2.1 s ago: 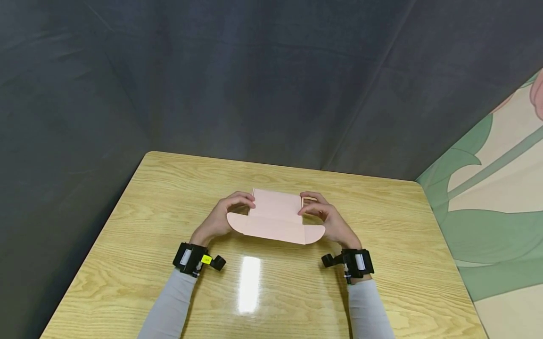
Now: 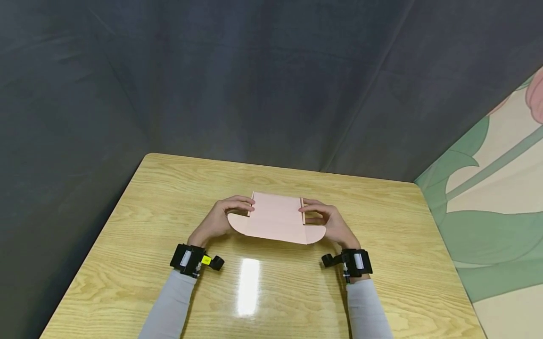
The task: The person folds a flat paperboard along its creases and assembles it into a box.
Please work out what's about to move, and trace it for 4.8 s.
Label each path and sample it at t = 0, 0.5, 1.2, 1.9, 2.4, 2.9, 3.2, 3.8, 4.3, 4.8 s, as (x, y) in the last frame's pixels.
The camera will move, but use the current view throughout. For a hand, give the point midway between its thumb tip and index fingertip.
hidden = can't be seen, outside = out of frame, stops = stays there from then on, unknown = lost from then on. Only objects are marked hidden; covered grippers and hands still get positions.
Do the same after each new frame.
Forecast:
left hand: (257, 220) (258, 213) (260, 209) (259, 203) (259, 203) (261, 214) (260, 214) (262, 212) (264, 215) (259, 207)
right hand: (308, 221) (309, 216) (308, 214) (307, 211) (307, 210) (307, 210) (308, 211) (309, 211) (319, 199) (323, 199)

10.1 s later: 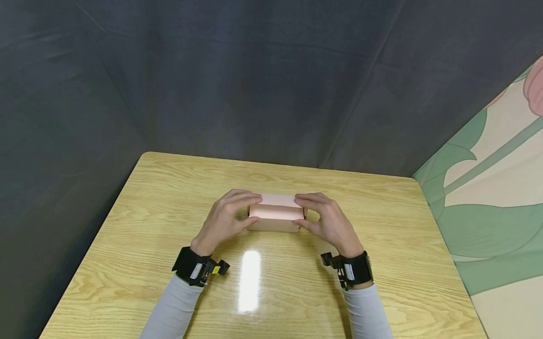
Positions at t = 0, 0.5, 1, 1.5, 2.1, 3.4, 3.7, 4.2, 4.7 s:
left hand: (268, 210) (268, 212) (268, 212) (268, 212) (268, 212) (263, 198) (263, 198) (264, 199) (263, 202)

